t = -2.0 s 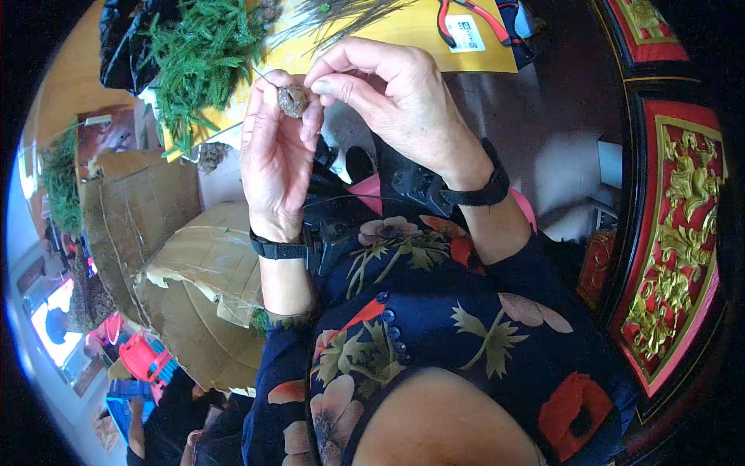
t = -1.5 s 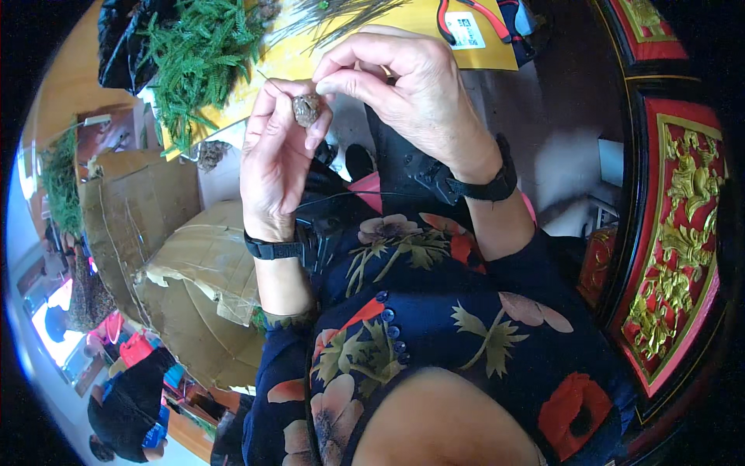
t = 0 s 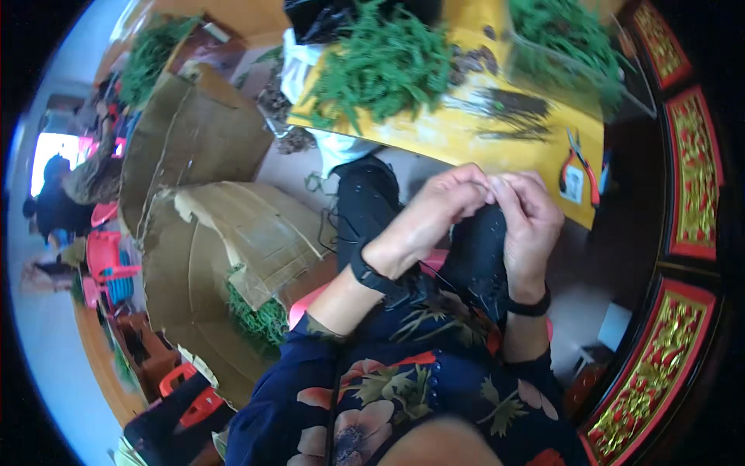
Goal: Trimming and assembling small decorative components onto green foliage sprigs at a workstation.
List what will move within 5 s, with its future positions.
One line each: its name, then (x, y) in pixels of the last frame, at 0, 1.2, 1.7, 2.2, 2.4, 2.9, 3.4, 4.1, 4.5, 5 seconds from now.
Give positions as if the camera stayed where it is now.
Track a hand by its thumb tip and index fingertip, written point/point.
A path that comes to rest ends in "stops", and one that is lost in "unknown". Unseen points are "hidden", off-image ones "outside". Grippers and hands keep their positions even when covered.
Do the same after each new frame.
small brown pine cone: hidden (449, 204) (445, 204) (457, 198) (464, 197) (475, 188) hidden hidden (462, 174) (471, 184)
thin dark wire: hidden (465, 184) (463, 188) (476, 182) (477, 185) (490, 178) hidden hidden (485, 158) (500, 167)
left hand: (483, 194)/(490, 200) (449, 201)/(462, 212) (448, 199)/(455, 211) (456, 190)/(466, 203) (467, 193)/(471, 204) (481, 195)/(468, 192) (472, 184)/(474, 191) (474, 198)/(473, 203) (479, 181)/(471, 157) (485, 187)/(479, 160)
right hand: (497, 182)/(496, 185) (483, 191)/(483, 174) (475, 195)/(474, 181) (482, 197)/(480, 189) (484, 197)/(483, 193) (492, 191)/(492, 184) (489, 200)/(486, 187) (489, 194)/(491, 191) (487, 181)/(477, 179) (497, 185)/(490, 181)

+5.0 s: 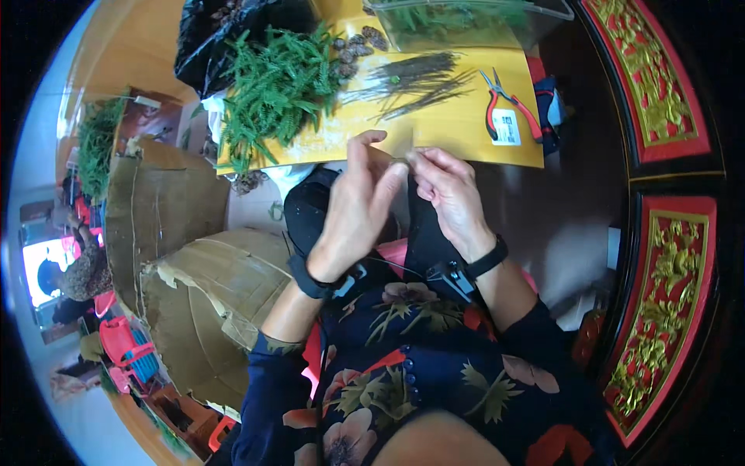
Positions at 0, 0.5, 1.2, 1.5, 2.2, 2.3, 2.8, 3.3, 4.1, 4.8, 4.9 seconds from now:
small brown pine cone: (383, 171) (398, 177) (391, 188) (393, 188) (395, 159) (393, 146) (394, 169) (392, 169) (411, 168) stops
thin dark wire: (412, 140) (410, 144) (394, 157) (394, 157) hidden hidden hidden hidden hidden hidden hidden
green foliage sprig: hidden hidden (301, 26) (265, 27) (343, 106) (355, 110) (370, 133) (382, 147) (374, 153) (378, 159) (378, 159)
left hand: (397, 168)/(383, 142) (206, 103)/(204, 102) (271, 32)/(282, 22) (238, 33)/(240, 25) (307, 100)/(284, 83) (319, 111)/(297, 91) (339, 134)/(331, 111) (363, 143)/(368, 132) (353, 139)/(356, 139) (357, 151)/(367, 140) (355, 150)/(362, 140)
right hand: (415, 159)/(408, 158) (417, 162)/(411, 162) (404, 173)/(397, 172) (406, 174)/(398, 172) (417, 136)/(409, 135) (412, 125)/(407, 124) (402, 146)/(410, 142) (402, 150)/(408, 144) (400, 158)/(407, 155) stops

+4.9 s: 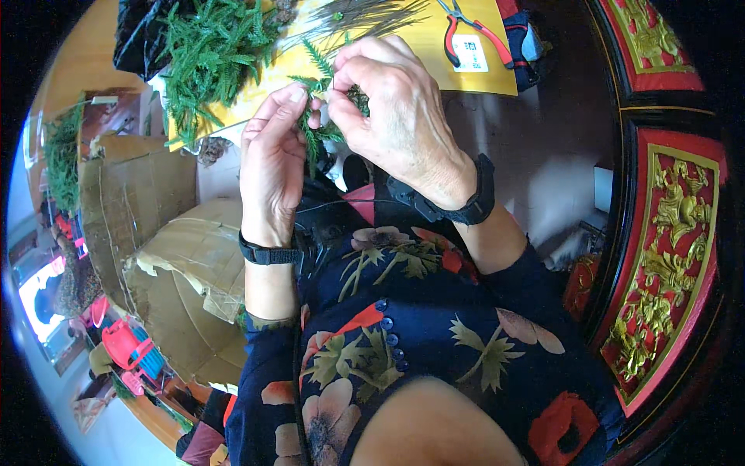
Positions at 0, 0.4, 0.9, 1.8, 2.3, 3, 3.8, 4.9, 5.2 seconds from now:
small brown pine cone: (360, 100) (360, 103) (361, 105) (359, 107) (336, 111) (305, 118) (307, 136) (314, 137) (311, 144)
thin dark wire: hidden hidden hidden hidden hidden (281, 88) (290, 90) (304, 90) (300, 92)
green foliage sprig: (318, 99) (311, 100) (309, 99) (313, 105) (310, 105) (312, 132) (320, 136) (342, 146) (342, 151)
left hand: (291, 94)/(301, 83) (280, 98)/(281, 85) (291, 96)/(287, 82) (288, 98)/(290, 71) (286, 94)/(292, 72) (272, 99)/(288, 85) (287, 110)/(295, 96) (300, 108)/(310, 110) (295, 108)/(312, 111)

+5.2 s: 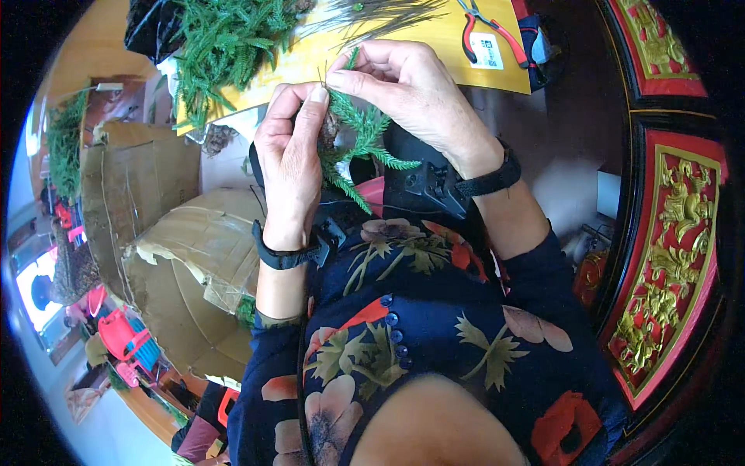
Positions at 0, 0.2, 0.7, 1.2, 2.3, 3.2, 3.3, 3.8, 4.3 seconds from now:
green foliage sprig: (361, 137) (364, 137) (349, 154) (370, 127) (337, 120) (316, 170) (315, 169) (332, 158) (316, 165)
red-handled needle-nose pliers: (482, 26) (482, 26) (482, 26) (482, 26) (395, 45) (374, 88) stops
left hand: (316, 91)/(332, 95) (322, 92)/(335, 94) (323, 100)/(333, 103) (352, 104)/(346, 97) (329, 91)/(321, 86) (304, 104)/(321, 111) (303, 101)/(319, 111) (305, 93)/(314, 90) (304, 98)/(315, 93)
right hand: (335, 84)/(334, 82) (340, 83)/(341, 79) (340, 95)/(336, 82) (367, 94)/(375, 84) (357, 71)/(362, 70) (393, 97)/(367, 70) (391, 99)/(368, 70) (384, 94)/(374, 64) (386, 97)/(371, 69)

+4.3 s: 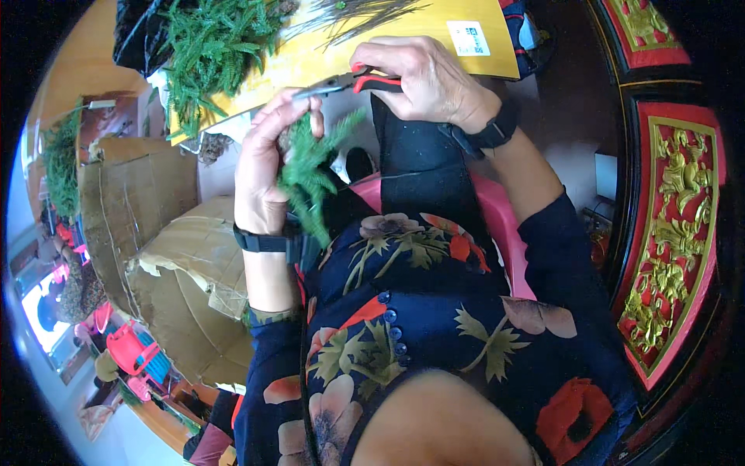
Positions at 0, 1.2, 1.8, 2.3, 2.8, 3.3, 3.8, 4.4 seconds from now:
green foliage sprig: (310, 165) (309, 172) (327, 133) (326, 141) (324, 147) (317, 136) (315, 145) (313, 150)
red-handled needle-nose pliers: (359, 80) (374, 79) (352, 91) (351, 103) (344, 94) (310, 97) (321, 109) (323, 110)
left hand: (292, 99)/(303, 94) (307, 105)/(335, 111) (303, 88)/(303, 81) (298, 94)/(301, 90) (290, 93)/(299, 93) (289, 102)/(292, 97) (286, 107)/(283, 93) (283, 112)/(284, 100)
right hand: (375, 93)/(357, 66) (378, 85)/(358, 61) (349, 118)/(356, 109) (358, 121)/(365, 102) (358, 108)/(366, 91) (358, 83)/(354, 65) (343, 133)/(347, 134) (351, 128)/(345, 126)

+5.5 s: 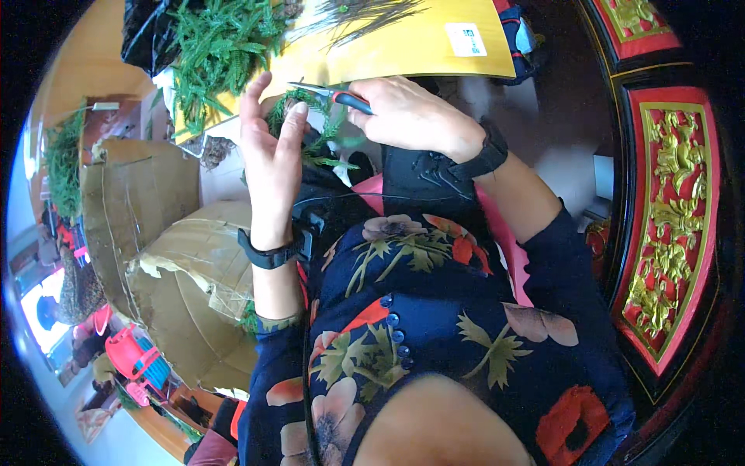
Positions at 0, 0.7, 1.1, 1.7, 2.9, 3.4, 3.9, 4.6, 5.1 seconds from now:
green foliage sprig: (320, 130) (326, 97) (346, 17) hidden hidden hidden hidden hidden hidden
red-handled needle-nose pliers: (339, 97) (360, 95) (416, 44) (453, 27) (468, 31) stops
thin dark wire: hidden hidden hidden hidden (408, 14) (425, 9) (441, 4) (335, 73) (343, 58)
small brown pine cone: hidden hidden hidden hidden hidden hidden outside (313, 53) (319, 56)
left hand: (305, 105)/(282, 77) (323, 93)/(315, 77) (335, 11)/outside (378, 21)/(371, 13) (402, 20)/(399, 12) outside outside (296, 63)/(298, 42) (315, 70)/(300, 44)
right hand: (353, 115)/(357, 108) (371, 117)/(381, 104) (412, 66)/(418, 30) (442, 43)/(465, 16) (413, 23)/(408, 20) (470, 10)/(458, 8) (448, 23)/(435, 17) (357, 67)/(357, 59) (359, 66)/(361, 54)

